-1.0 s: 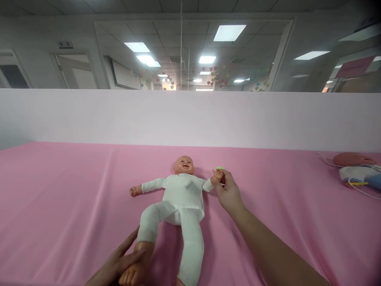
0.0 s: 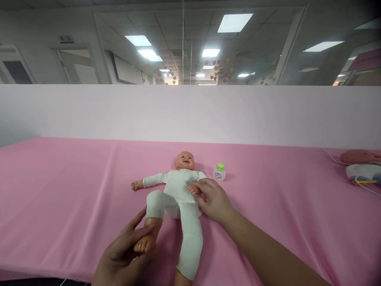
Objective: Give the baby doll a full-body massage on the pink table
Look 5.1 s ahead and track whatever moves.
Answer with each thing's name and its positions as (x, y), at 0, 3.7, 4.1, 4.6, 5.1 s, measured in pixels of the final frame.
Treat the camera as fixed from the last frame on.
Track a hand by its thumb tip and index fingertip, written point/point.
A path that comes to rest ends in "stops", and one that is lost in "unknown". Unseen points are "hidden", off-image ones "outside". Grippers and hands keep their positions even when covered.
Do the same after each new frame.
left hand: (152, 246)/(153, 223) (169, 230)/(172, 213) (168, 229)/(169, 211) unknown
right hand: (198, 193)/(191, 184) (196, 191)/(190, 184) (200, 186)/(197, 179) (226, 176)/(229, 178) (216, 174)/(217, 171)

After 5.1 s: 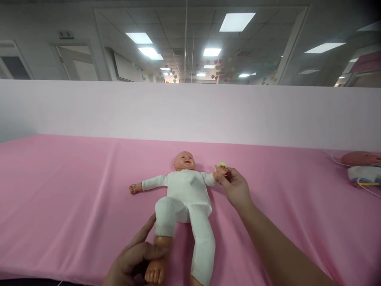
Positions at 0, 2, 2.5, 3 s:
right hand: (218, 174)/(219, 171) (225, 199)/(224, 188) outside/(188, 274) outside/(229, 260)

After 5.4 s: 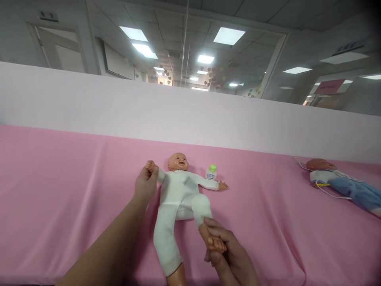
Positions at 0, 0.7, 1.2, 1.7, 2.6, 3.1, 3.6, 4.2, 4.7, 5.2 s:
left hand: (156, 167)/(156, 167) (169, 176)/(171, 170) (141, 174)/(140, 172) (165, 172)/(165, 170) (163, 173)/(164, 172) (141, 172)/(140, 171) (168, 173)/(167, 170) (177, 181)/(178, 175) (142, 172)/(142, 172) (154, 167)/(151, 166)
right hand: (211, 254)/(207, 233) (202, 217)/(202, 205) unknown

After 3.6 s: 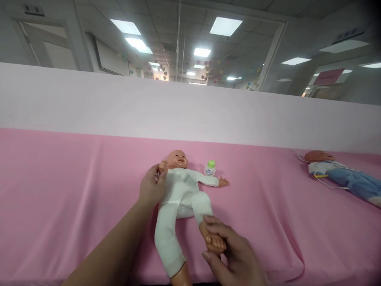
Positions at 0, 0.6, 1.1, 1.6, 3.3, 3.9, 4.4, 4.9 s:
left hand: (166, 171)/(165, 168) (175, 178)/(177, 172) (140, 170)/(140, 171) (152, 165)/(149, 165) (155, 168)/(154, 170) (170, 179)/(171, 172) (140, 171)/(140, 171) (150, 167)/(149, 167)
right hand: (208, 254)/(206, 231) (197, 224)/(195, 207) unknown

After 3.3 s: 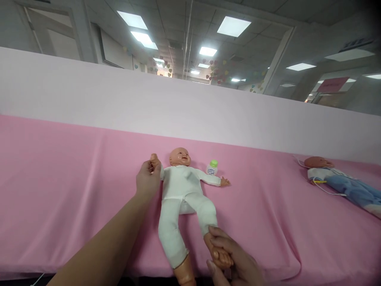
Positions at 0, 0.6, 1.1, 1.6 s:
left hand: (159, 164)/(158, 166) (173, 175)/(174, 169) (143, 166)/(142, 166) (154, 162)/(153, 162)
right hand: (215, 260)/(212, 241) (199, 222)/(198, 209) unknown

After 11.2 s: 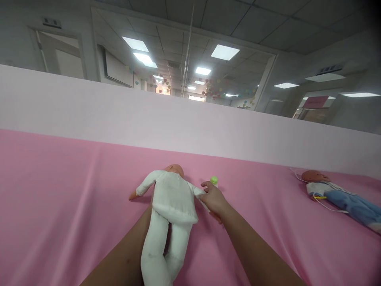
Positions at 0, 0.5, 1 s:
right hand: (201, 197)/(201, 186) (206, 203)/(202, 202) (201, 223)/(195, 218)

